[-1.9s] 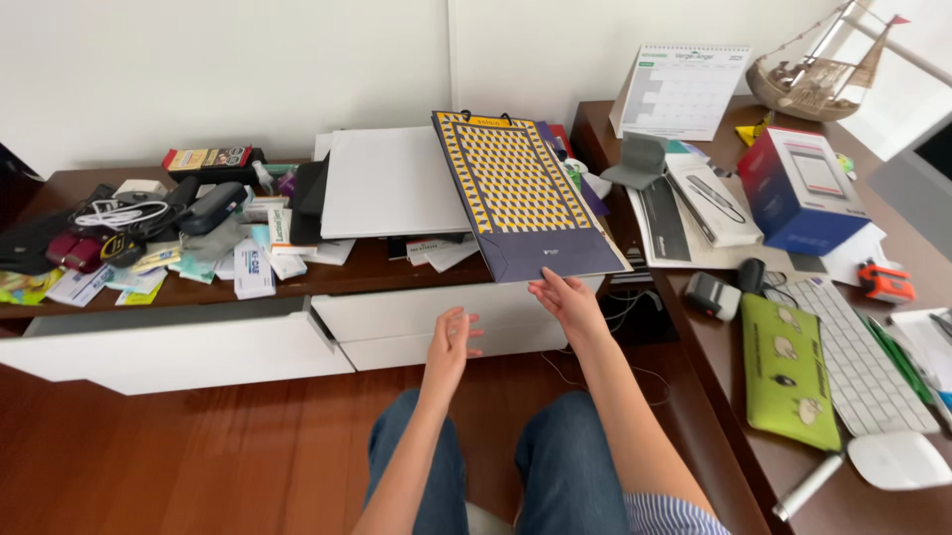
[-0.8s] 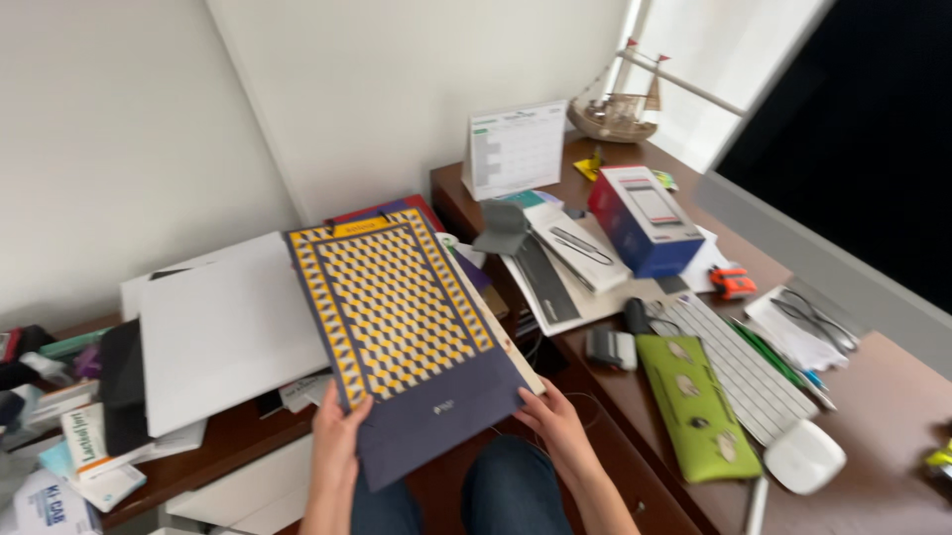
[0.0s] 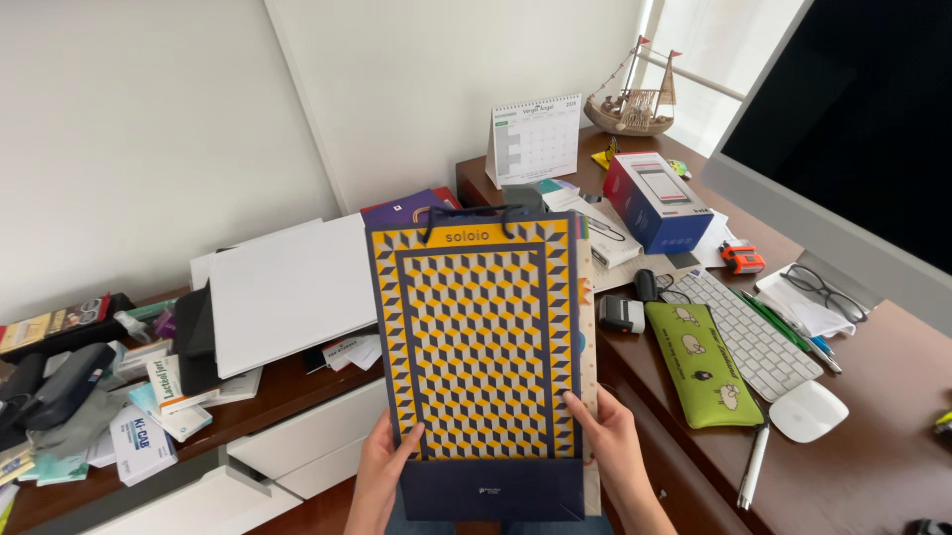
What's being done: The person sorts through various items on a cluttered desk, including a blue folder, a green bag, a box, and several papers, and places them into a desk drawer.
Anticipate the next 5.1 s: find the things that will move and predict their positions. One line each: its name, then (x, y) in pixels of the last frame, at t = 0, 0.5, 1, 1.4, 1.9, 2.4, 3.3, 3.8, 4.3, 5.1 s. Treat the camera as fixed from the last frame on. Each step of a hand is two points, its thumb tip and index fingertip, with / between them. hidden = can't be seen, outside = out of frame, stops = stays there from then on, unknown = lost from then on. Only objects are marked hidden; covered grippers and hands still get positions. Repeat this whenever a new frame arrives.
navy and yellow patterned paper bag: (479, 369) (509, 415) (513, 419) (478, 418) (545, 409) (549, 421) (526, 497) (498, 444) (509, 425) (490, 420)
birthday gift bag with cartoon animals: (589, 357) (570, 357) (598, 361) (631, 335) (618, 358) (659, 458) outside (519, 523) (531, 506) (503, 501)
white drawer: (320, 473) (320, 473) (320, 473) (320, 473) (320, 473) (320, 473) (320, 473) (320, 473) (377, 379) (364, 474)
left hand: (422, 424)/(416, 397) (454, 435)/(460, 422) (460, 451)/(464, 433) (428, 447)/(425, 424) (472, 428)/(466, 445) (461, 439)/(456, 411) (459, 464)/(466, 454) (393, 457)/(391, 437) (410, 452)/(389, 431) (418, 513)/(412, 483)
right hand: (569, 395)/(557, 385) (574, 454)/(577, 391) (660, 439)/(641, 383) (734, 414)/(716, 362) (657, 442)/(654, 379) (616, 469)/(648, 414) (589, 513)/(594, 491) (532, 453)/(542, 434) (545, 434)/(557, 419) (525, 433)/(530, 414)

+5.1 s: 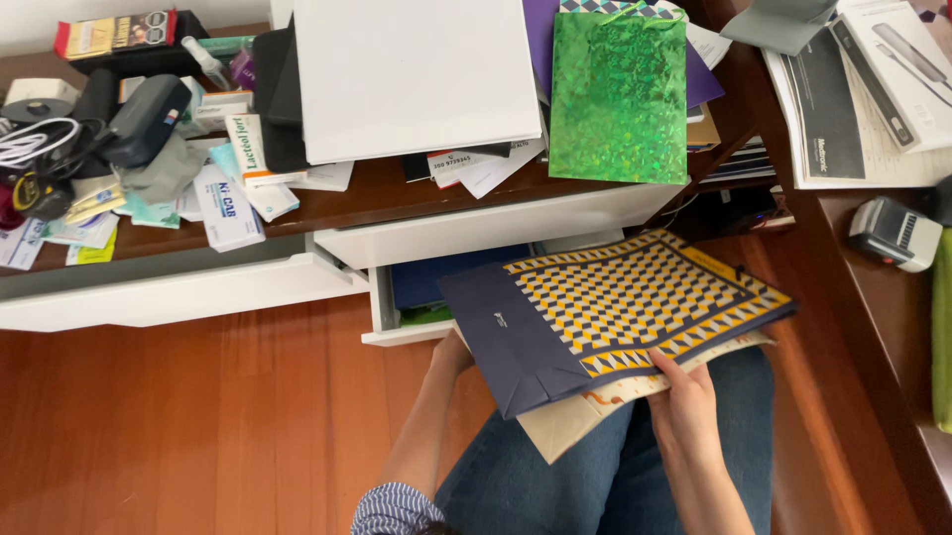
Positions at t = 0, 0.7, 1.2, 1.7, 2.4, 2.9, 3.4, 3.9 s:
navy and yellow patterned paper bag: (613, 315) (582, 383) (612, 407) (644, 410) (628, 401) (580, 409) (563, 346) (562, 327)
birthday gift bag with cartoon animals: (602, 404) (670, 479) (721, 501) (779, 483) (685, 288) (601, 292) (537, 256) (518, 387)
white drawer: (454, 324) (508, 417) stops
left hand: (483, 348)/(481, 318) (482, 306)/(524, 331) (561, 405)/(541, 339) (573, 367)/(553, 324) (485, 358)/(464, 342) (500, 369)/(469, 347) (468, 353)/(448, 343) (500, 339)/(465, 338)
right hand: (656, 349)/(667, 327) (671, 391)/(654, 374) (664, 410)/(710, 364) (723, 420)/(748, 353) (702, 376)/(689, 325) (673, 335)/(684, 291) (690, 384)/(698, 372) (589, 347)/(606, 319)

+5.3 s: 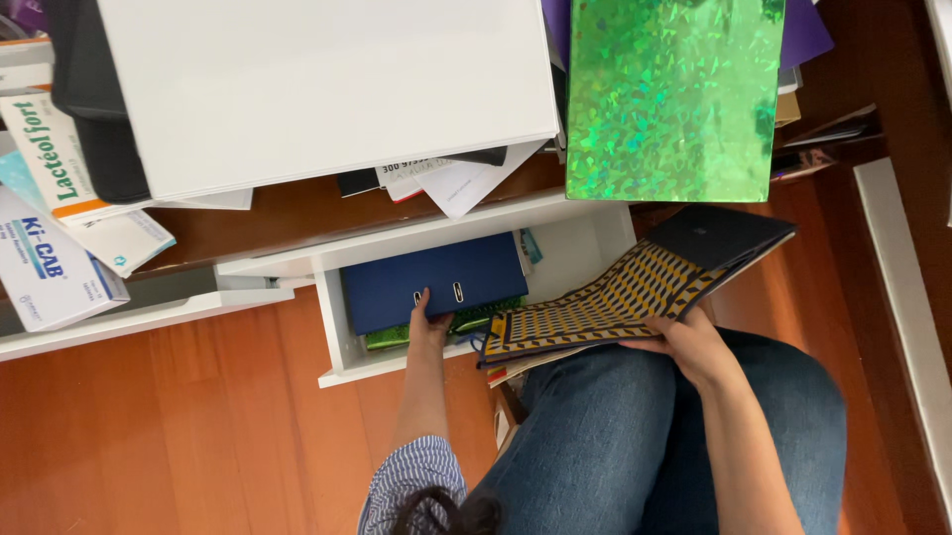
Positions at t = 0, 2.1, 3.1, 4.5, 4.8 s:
navy and yellow patterned paper bag: (632, 294) (518, 284) (537, 287) hidden hidden
left hand: (424, 280)/(428, 297) (414, 273)/(427, 292) (411, 266)/(424, 289) (416, 294)/(413, 310) (411, 297)/(409, 308)
right hand: (644, 319)/(650, 290) (500, 295)/(503, 295) (512, 315)/(519, 318) (540, 262)/(549, 266) (520, 275)/(524, 275)

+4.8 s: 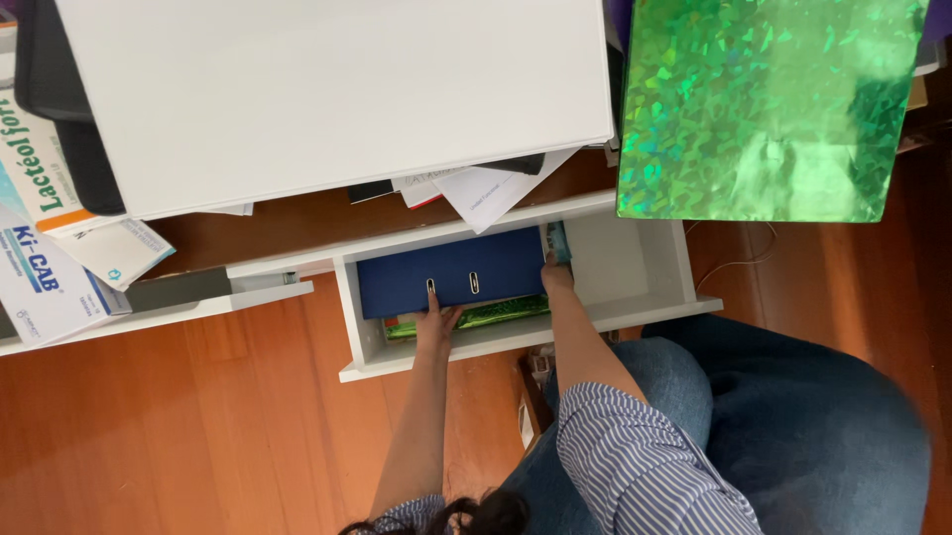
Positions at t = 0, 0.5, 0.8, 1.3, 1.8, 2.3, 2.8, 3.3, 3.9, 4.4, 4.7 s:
bunch of small gift bags with shiny green front: (766, 97) (766, 97) (766, 97) (766, 97) (766, 97) (805, 79) (844, 444) outside outside outside outside
left hand: (431, 289)/(429, 298) (437, 285)/(436, 297) (435, 285)/(435, 296) (460, 304)/(466, 300) (539, 311)/(557, 294) (583, 371)/(604, 349) (711, 439)/(664, 316) outside/(706, 479) outside outside outside
right hand: (548, 264)/(552, 263) (542, 237)/(558, 251) (540, 241)/(546, 267) (540, 226)/(533, 242) (787, 266)/(722, 251) (827, 177)/(834, 155) (872, 477)/(884, 426) outside outside outside outside

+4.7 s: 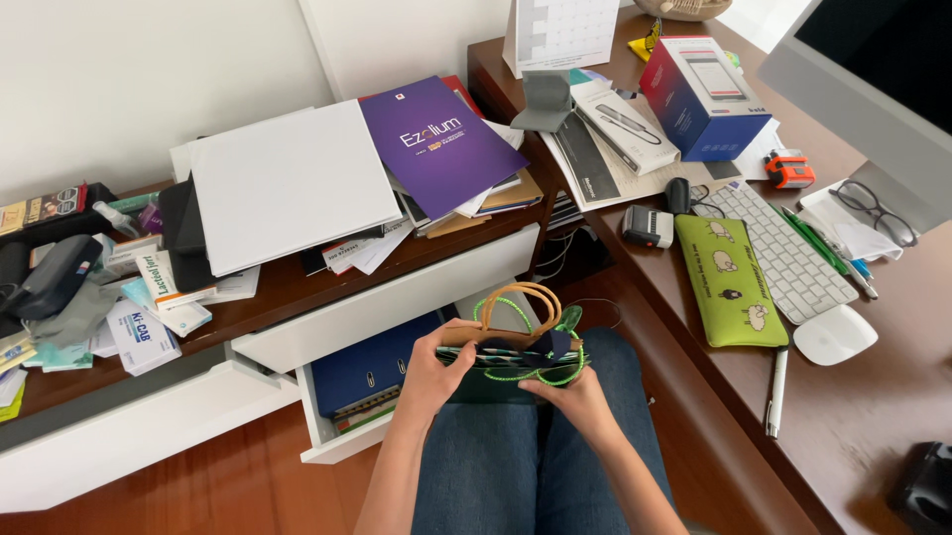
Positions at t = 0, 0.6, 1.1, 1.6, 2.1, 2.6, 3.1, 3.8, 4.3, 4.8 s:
bunch of small gift bags with shiny green front: (509, 364) (523, 381) (500, 353) (482, 326) (486, 316) (488, 331) stops
left hand: (478, 343)/(483, 318) (482, 369)/(461, 345) (464, 351)/(461, 347) (453, 336)/(439, 337) (463, 318)/(446, 313) (463, 340)/(448, 322) (471, 335)/(468, 322) (503, 283)/(515, 276) (528, 264)/(539, 240) (537, 271)/(547, 246)
right hand: (517, 388)/(525, 369) (551, 347)/(570, 333) (518, 327)/(531, 318) (509, 295)/(519, 295) (512, 293)/(514, 291) (508, 299)/(510, 293) (509, 288)/(507, 288) (555, 264)/(544, 259) (695, 146)/(736, 131) (686, 121)/(757, 102)

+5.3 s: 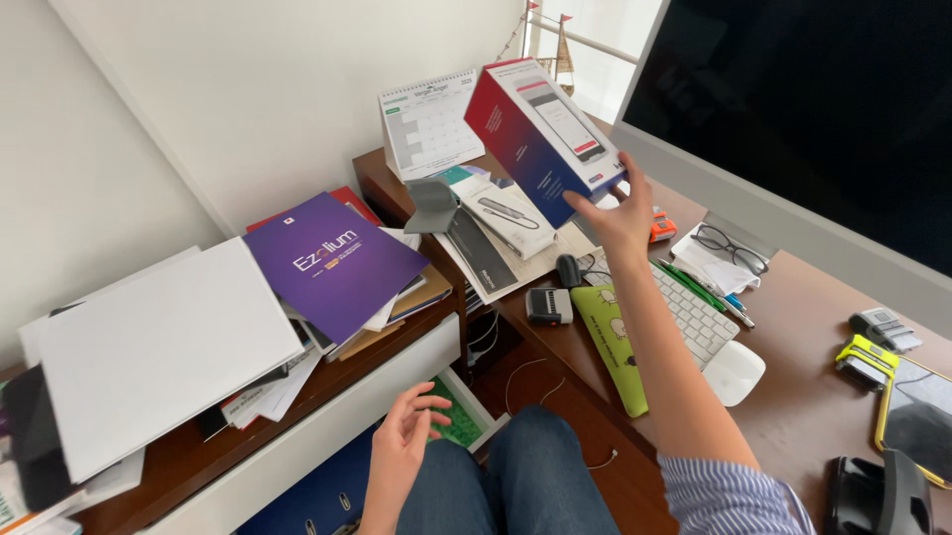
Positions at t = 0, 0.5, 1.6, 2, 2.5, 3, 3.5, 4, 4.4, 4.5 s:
red, blue and white product box: (544, 141) (404, 356) (468, 396) (444, 402) (433, 390) (433, 387) (426, 383) (426, 383) hidden hidden
white drawer: (476, 428) (476, 428) (476, 428) (476, 428) (476, 428) (476, 428) (370, 490) (376, 477) (354, 438) hidden
left hand: (427, 412)/(437, 385) (422, 407)/(352, 380) (376, 453)/(384, 454) (368, 475)/(374, 482) (377, 497)/(381, 500) (371, 531)/outside outside (360, 520)/(370, 525) (366, 477)/(354, 461) (357, 468)/(350, 451)
right hand: (569, 198)/(621, 157) (450, 447)/(500, 352) (474, 394)/(516, 385) (451, 393)/(483, 403) (445, 382)/(459, 401) (449, 413)/(458, 397) (463, 417)/(472, 423) (467, 430)/(470, 423) (439, 386)/(439, 375) (428, 370)/(429, 355)

